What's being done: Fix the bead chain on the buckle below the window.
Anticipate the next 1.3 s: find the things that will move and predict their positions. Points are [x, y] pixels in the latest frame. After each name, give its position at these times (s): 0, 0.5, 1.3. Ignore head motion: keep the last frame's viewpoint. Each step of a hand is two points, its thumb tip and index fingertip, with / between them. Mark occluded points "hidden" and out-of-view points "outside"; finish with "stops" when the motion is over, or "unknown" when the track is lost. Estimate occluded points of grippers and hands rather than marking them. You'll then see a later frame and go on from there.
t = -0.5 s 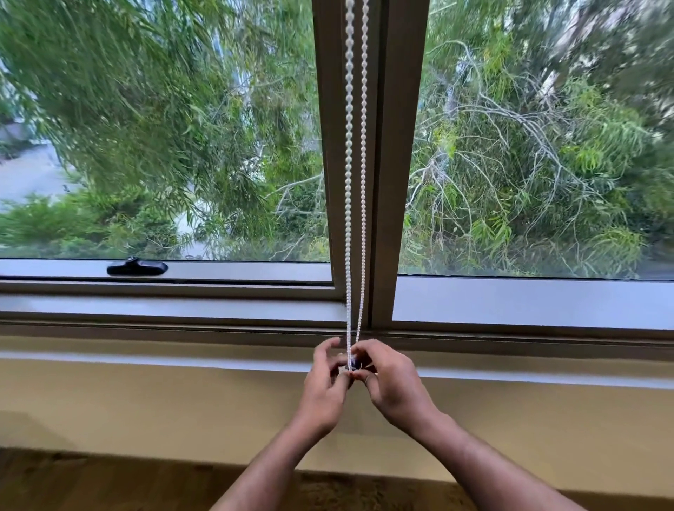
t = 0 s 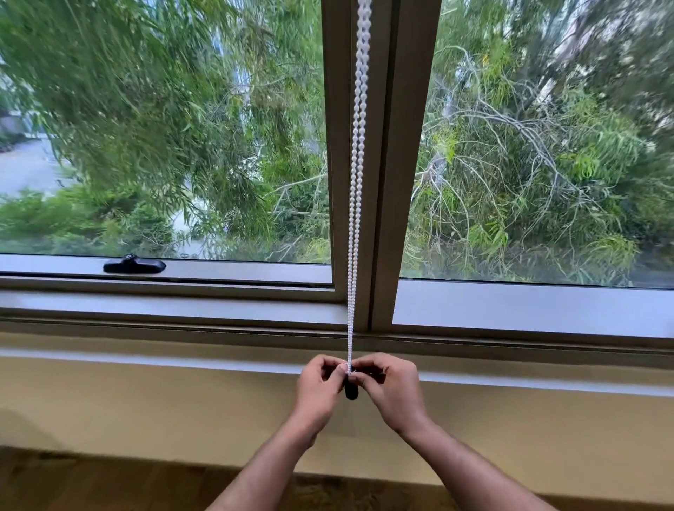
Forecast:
small black chain buckle: [352, 389] [349, 372] [351, 372]
left hand: [342, 366]/[345, 370] [342, 357]/[346, 356] [345, 354]/[348, 353]
right hand: [352, 376]/[350, 369] [355, 359]/[352, 362] [357, 357]/[355, 363]

